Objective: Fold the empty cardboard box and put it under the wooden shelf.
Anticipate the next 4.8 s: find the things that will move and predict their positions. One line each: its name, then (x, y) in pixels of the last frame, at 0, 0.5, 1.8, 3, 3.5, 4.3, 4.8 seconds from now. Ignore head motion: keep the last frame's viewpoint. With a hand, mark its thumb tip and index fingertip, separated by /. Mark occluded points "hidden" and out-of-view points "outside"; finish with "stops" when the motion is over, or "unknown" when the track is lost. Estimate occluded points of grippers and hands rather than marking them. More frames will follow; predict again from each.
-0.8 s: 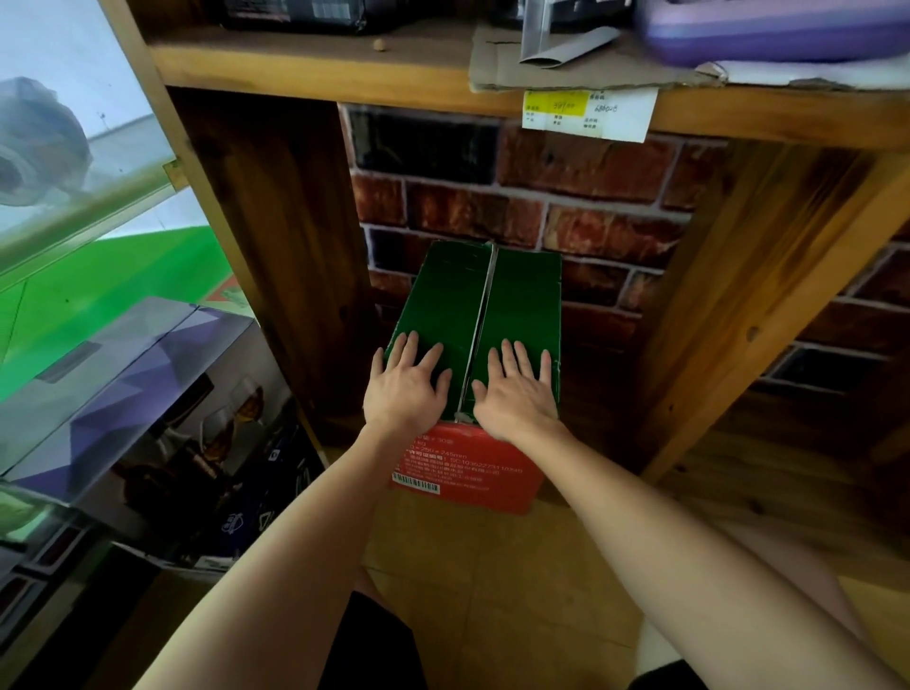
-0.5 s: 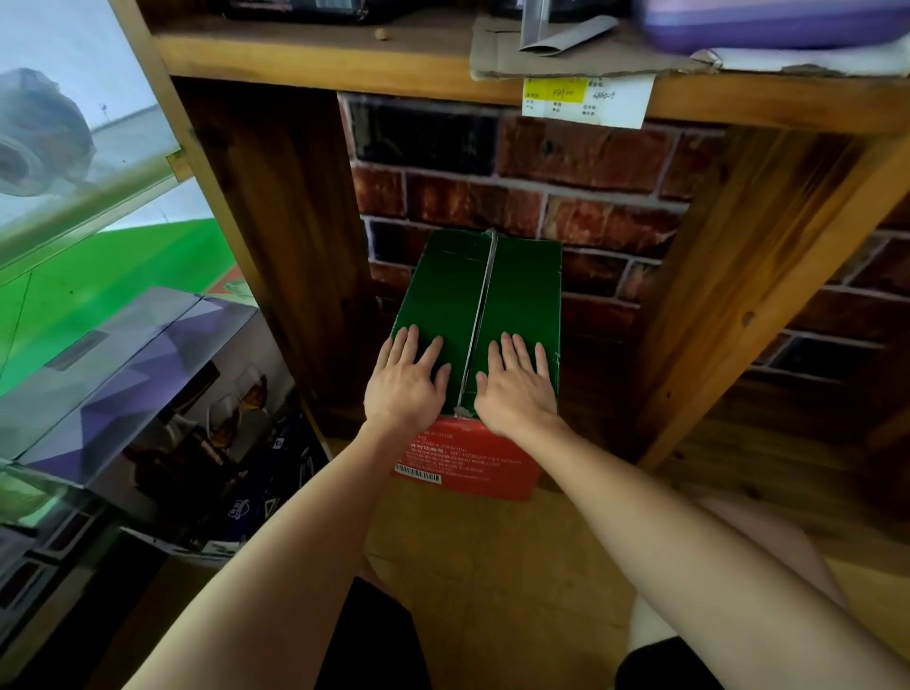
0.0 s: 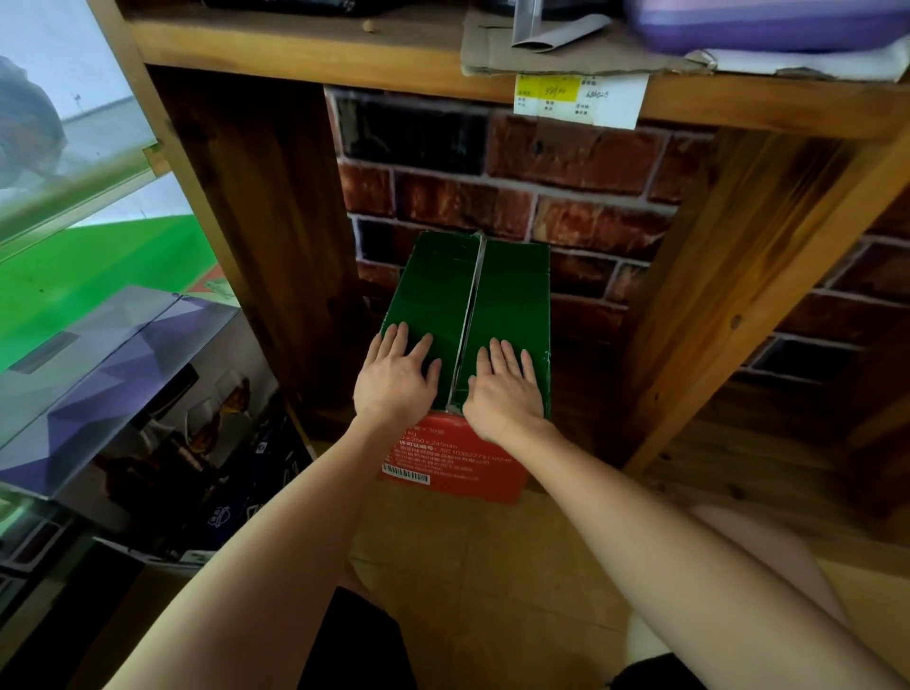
left hand: (438, 356)/(425, 329) (425, 350)/(417, 341) (416, 369)/(412, 351) (437, 413)/(419, 353) (430, 413)/(420, 358) (415, 363)/(407, 346) (412, 361)/(412, 336)
right hand: (472, 375)/(485, 341) (472, 369)/(485, 347) (454, 383)/(466, 357) (444, 421)/(457, 360) (445, 417)/(458, 368) (469, 366)/(466, 357) (471, 374)/(473, 342)

